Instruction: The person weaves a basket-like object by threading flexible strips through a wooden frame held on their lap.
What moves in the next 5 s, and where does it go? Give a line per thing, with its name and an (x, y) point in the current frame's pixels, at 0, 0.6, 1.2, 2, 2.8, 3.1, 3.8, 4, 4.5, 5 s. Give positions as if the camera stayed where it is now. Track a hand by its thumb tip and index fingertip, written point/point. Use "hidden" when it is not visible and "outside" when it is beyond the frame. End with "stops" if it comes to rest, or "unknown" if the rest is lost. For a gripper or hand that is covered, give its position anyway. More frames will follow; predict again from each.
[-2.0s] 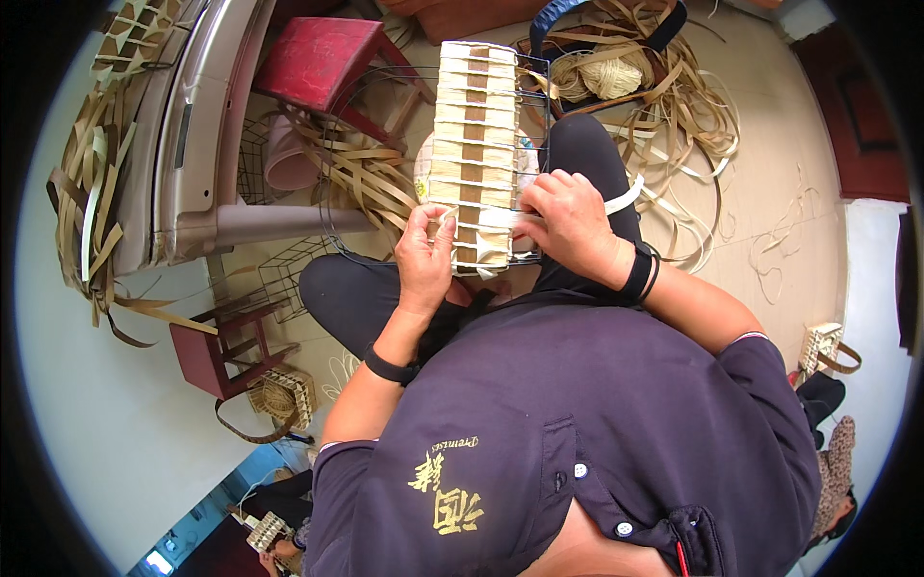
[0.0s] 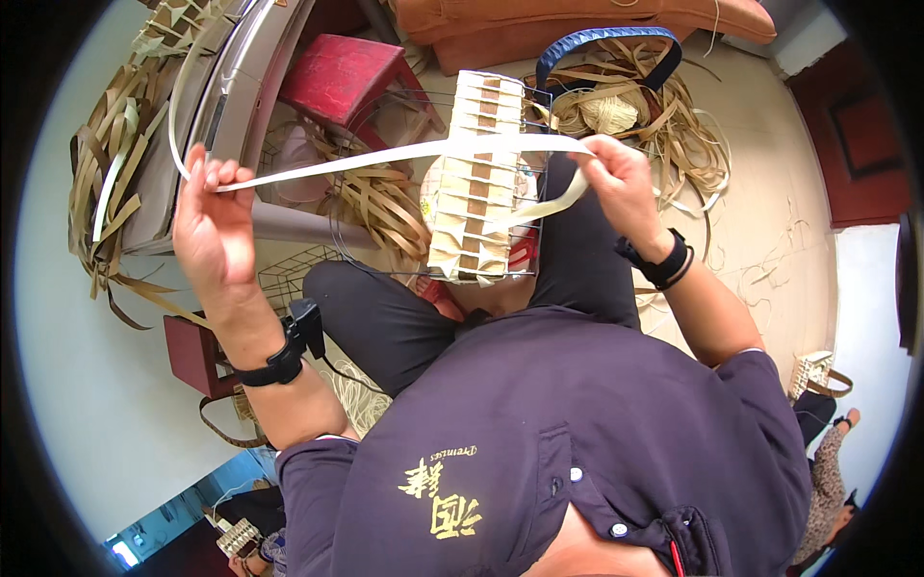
long cream weaving strip: (419, 150) (484, 202) (554, 245) (568, 247) (637, 178) (636, 176) (542, 217) (526, 217) (512, 215) (421, 202)
left hand: (200, 159)/(212, 136) (247, 202)/(274, 173) (442, 185)/(451, 179) (457, 211)/(452, 207) (454, 204)/(435, 206) (448, 204)/(428, 201) (331, 195)/(331, 198) (239, 245)/(245, 244) (417, 191)/(431, 186) (393, 189)/(408, 183)
right hand: (565, 157)/(553, 160) (602, 183)/(623, 116) (520, 207)/(522, 208) (526, 209)/(537, 218) (493, 212)/(500, 210) (504, 218)/(498, 211) (577, 214)/(572, 212) (620, 229)/(611, 224) (551, 203)/(539, 212) (538, 193)/(502, 189)

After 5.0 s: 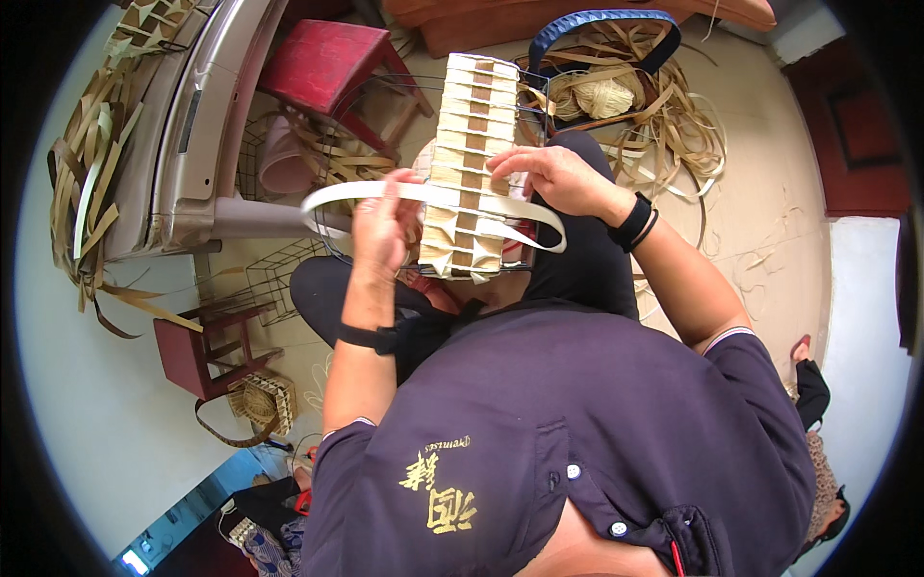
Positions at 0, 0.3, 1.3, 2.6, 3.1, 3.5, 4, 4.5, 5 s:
long cream weaving strip: (411, 192) (357, 194) (357, 181) (288, 280) (211, 185) (388, 314) (381, 303) (319, 246) (324, 248)
left hand: (381, 179)/(397, 172) (383, 186)/(399, 176) (405, 191)/(422, 185) (151, 365)/(153, 364) (73, 359)/(68, 339) (416, 172)/(402, 174) (432, 176)/(417, 173) (458, 182)/(438, 177) (461, 183)/(442, 177)
right hand: (536, 182)/(497, 179) (523, 187)/(502, 181) (496, 219)/(492, 205) (500, 221)/(486, 206) (500, 219)/(481, 203) (494, 222)/(480, 206) (495, 223)/(483, 207) (498, 186)/(499, 177) (496, 202)/(499, 199)

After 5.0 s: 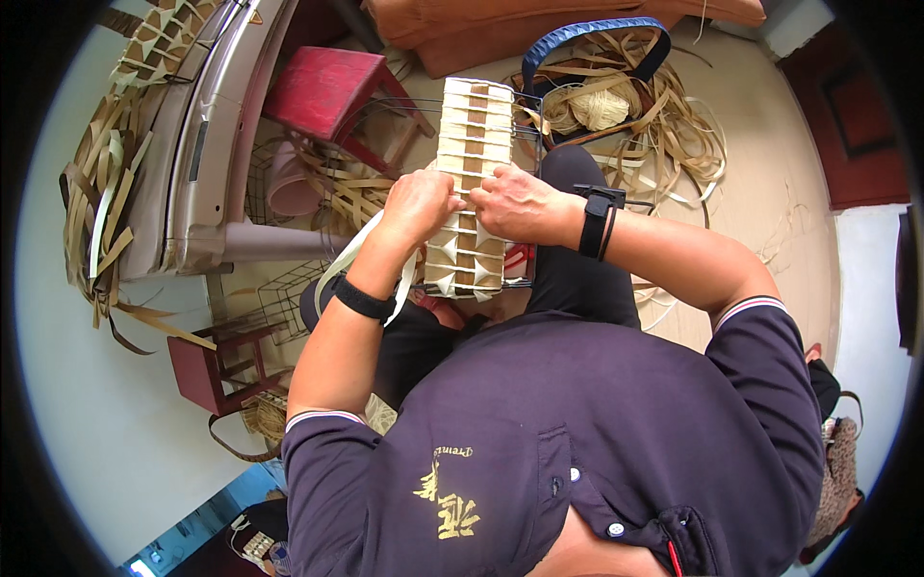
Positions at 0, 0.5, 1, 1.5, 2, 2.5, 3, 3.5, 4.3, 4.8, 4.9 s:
long cream weaving strip: (332, 268) (399, 196) (573, 206) (532, 212) (596, 209) (594, 202) (411, 169) (423, 196) (402, 167) (438, 192) (556, 162)
left hand: (461, 202)/(443, 198) (356, 204)/(362, 195) (405, 207)/(393, 193) (387, 203)/(371, 187) (392, 205)/(380, 188) (379, 170)/(382, 156) (401, 182)/(402, 170) (419, 193)/(413, 197) (392, 182)/(388, 165) (406, 187)/(412, 175) (425, 194)/(435, 185)
right hand: (495, 220)/(498, 217) (579, 204)/(582, 199) (753, 215)/(753, 210) (573, 218)/(563, 196) (525, 225)/(519, 222) (503, 215)/(501, 208) (427, 160)/(415, 149) (433, 178)/(438, 187) (437, 167)/(435, 162) (501, 207)/(499, 202) (497, 207)/(497, 206)

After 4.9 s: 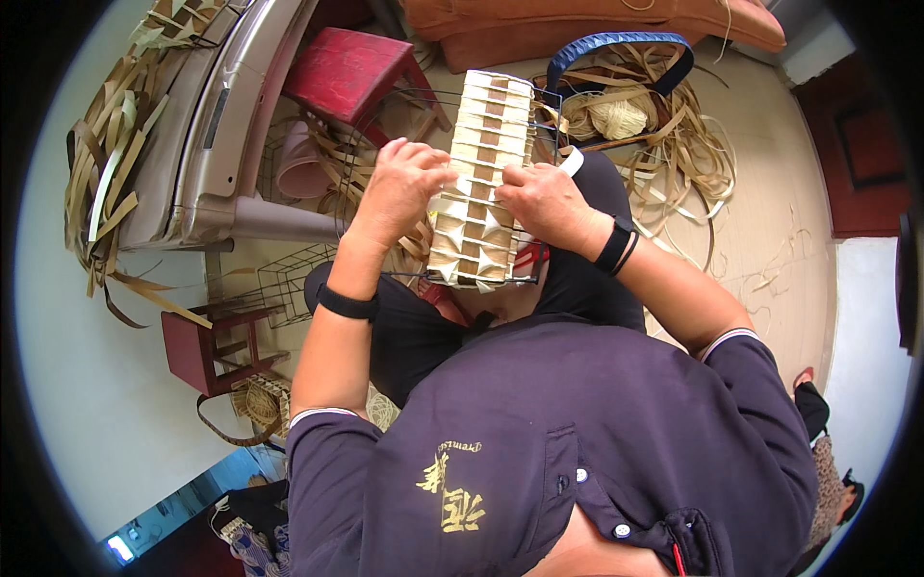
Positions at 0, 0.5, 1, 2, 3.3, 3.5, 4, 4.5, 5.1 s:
long cream weaving strip: (572, 162) (574, 168) (571, 168) (570, 160) (559, 207) (511, 204) (564, 219) (564, 248) (551, 227)
left hand: (438, 183)/(448, 174) (448, 189)/(465, 179) (453, 186)/(462, 181) (465, 188)/(462, 190) (472, 188)/(456, 192) (472, 184)/(454, 189) (474, 189)/(461, 182) stops

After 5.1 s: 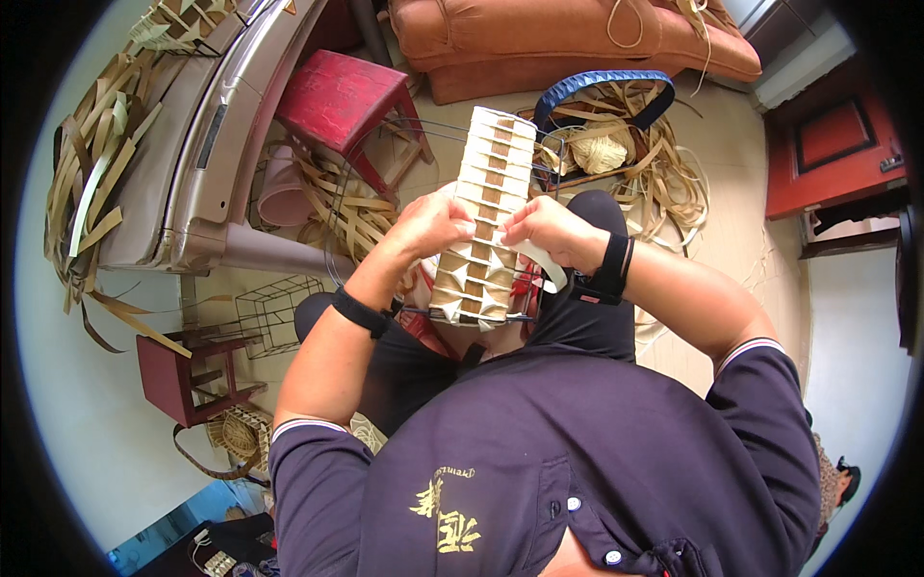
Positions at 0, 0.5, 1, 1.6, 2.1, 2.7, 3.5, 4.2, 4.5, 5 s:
wire basket frame with woven strips: (487, 215) (487, 215) (487, 214) (482, 215) (486, 214) (489, 213) (496, 210) (505, 213) (526, 220) (526, 220)
long cream weaving strip: (546, 264) (502, 238) (556, 246) (560, 247) (577, 257) (630, 260) (631, 261) (601, 306) (587, 242) (704, 216)
left hand: (471, 226)/(463, 222) (470, 226)/(456, 221) (418, 217)/(413, 205) (445, 240)/(413, 197) (457, 228)/(450, 225) (468, 235)/(460, 226) (500, 274)/(492, 248) (467, 230)/(467, 221) (514, 230)/(529, 206) (553, 237)/(547, 240)
right hand: (501, 240)/(497, 236) (502, 235)/(512, 248) (557, 241)/(561, 247) (577, 252)/(581, 254) (604, 267)/(610, 262) (508, 236)/(515, 237) (514, 239)/(520, 241) (533, 244)/(531, 236) (611, 256)/(587, 239) (852, 241)/(827, 235)

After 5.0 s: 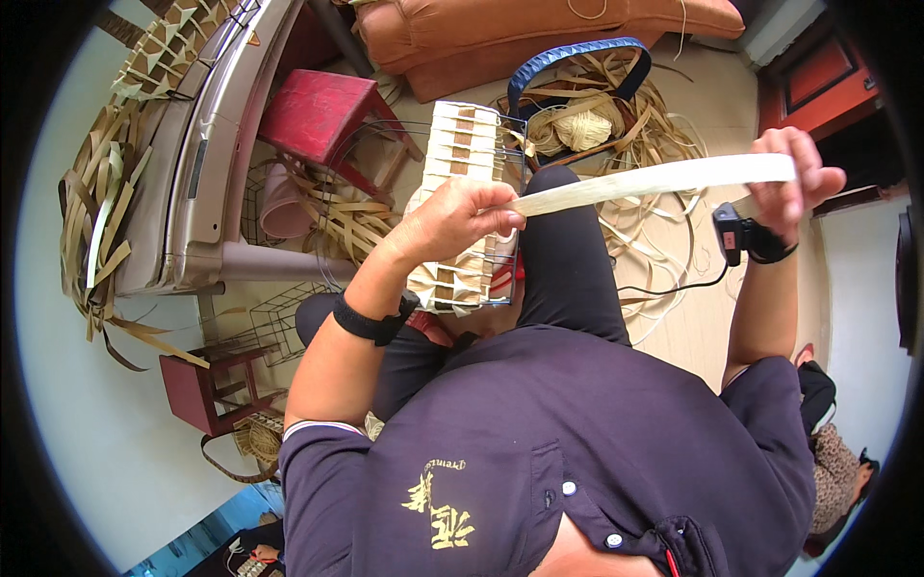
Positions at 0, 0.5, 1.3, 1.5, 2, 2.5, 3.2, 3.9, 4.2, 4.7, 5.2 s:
long cream weaving strip: (664, 176) (616, 86) (675, 133) (720, 223) (656, 295) (618, 270) (635, 289) (596, 252) (599, 257) (626, 290) (621, 314)
left hand: (516, 218)/(514, 222) (504, 171)/(509, 181) (531, 232)/(534, 231) (523, 181)/(521, 141) (478, 190)/(471, 194) (469, 192)/(459, 191) (434, 200)/(435, 195) (433, 199)/(429, 190) (432, 202)/(427, 192) (434, 208)/(430, 192) (431, 195)/(422, 189)
right hand: (848, 187)/(813, 182) (721, 143)/(709, 144) (792, 46)/(778, 25) (774, 65)/(759, 48) (597, 191)/(597, 202) (494, 197)/(501, 202) (496, 194)/(509, 200) (507, 203)/(504, 200) (484, 193)/(486, 191) (496, 207)/(496, 204) (486, 197)/(484, 198)

